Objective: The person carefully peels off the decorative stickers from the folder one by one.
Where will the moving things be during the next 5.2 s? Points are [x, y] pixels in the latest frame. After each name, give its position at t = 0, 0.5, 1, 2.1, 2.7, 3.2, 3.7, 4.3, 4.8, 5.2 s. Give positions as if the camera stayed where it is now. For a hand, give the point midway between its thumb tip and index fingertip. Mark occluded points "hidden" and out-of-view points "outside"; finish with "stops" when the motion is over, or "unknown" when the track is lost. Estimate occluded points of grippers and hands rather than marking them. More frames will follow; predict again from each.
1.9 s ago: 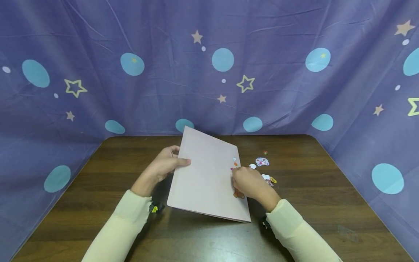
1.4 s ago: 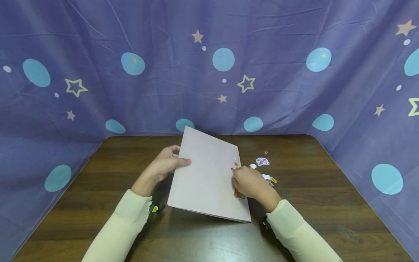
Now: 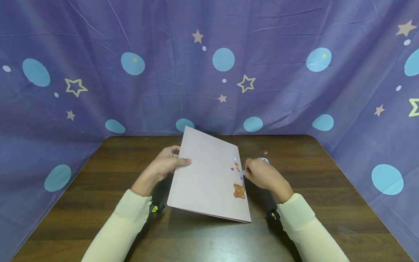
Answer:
light blue sticker: [243, 172] [258, 171] [256, 179] stops
right hand: [244, 173] [257, 171] [255, 172] [235, 195] [234, 195] [234, 195] [234, 196] [233, 194] [236, 192] [237, 189]

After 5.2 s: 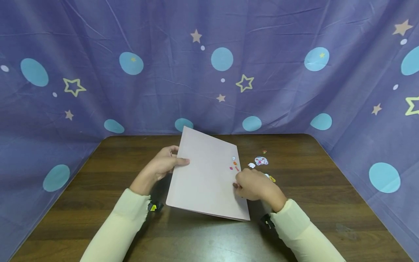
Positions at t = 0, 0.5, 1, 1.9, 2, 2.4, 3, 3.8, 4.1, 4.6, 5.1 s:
brown teddy bear sticker: [236, 186] [239, 184] [245, 183] [260, 172] [260, 172] hidden hidden hidden hidden hidden hidden
right hand: [236, 188] [238, 186] [246, 181] [265, 170] [265, 169] [251, 171] [239, 177] stops

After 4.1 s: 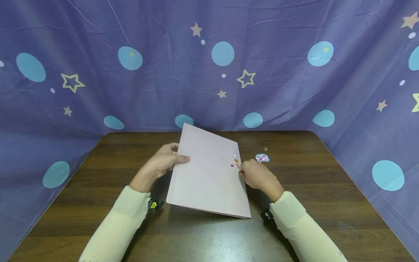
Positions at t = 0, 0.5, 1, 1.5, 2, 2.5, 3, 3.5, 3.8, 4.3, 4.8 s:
right hand: [238, 175] [238, 175] [239, 174] [239, 174] [238, 175] [237, 175] [237, 173] [240, 175] [243, 174] [252, 172] [242, 166]

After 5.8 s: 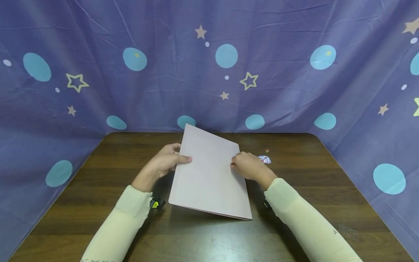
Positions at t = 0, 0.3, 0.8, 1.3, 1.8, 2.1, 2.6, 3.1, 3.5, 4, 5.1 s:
small round magenta sticker: [232, 166] hidden hidden hidden hidden hidden hidden [236, 162] [249, 165] hidden hidden
right hand: [228, 168] [230, 166] [229, 168] [230, 164] [229, 164] [226, 165] [231, 165] [237, 165] [247, 166] [256, 167] [231, 158]

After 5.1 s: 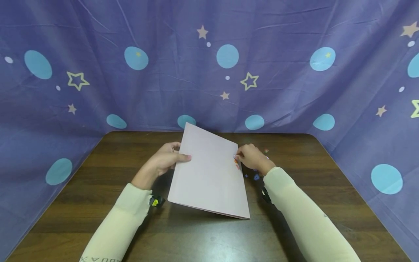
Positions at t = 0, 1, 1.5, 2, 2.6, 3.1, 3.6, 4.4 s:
small white sticker: [236, 156] hidden hidden [243, 153] [250, 158] hidden hidden hidden
right hand: [231, 158] [231, 159] [231, 158] [240, 157] [247, 160] [237, 163] [232, 164] [232, 163]

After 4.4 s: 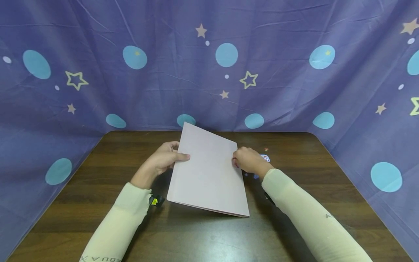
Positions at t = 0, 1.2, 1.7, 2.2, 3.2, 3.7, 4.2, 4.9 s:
right hand: [231, 162] [236, 156] [249, 160] [245, 162] [235, 167] [234, 166] [234, 165] [238, 159]

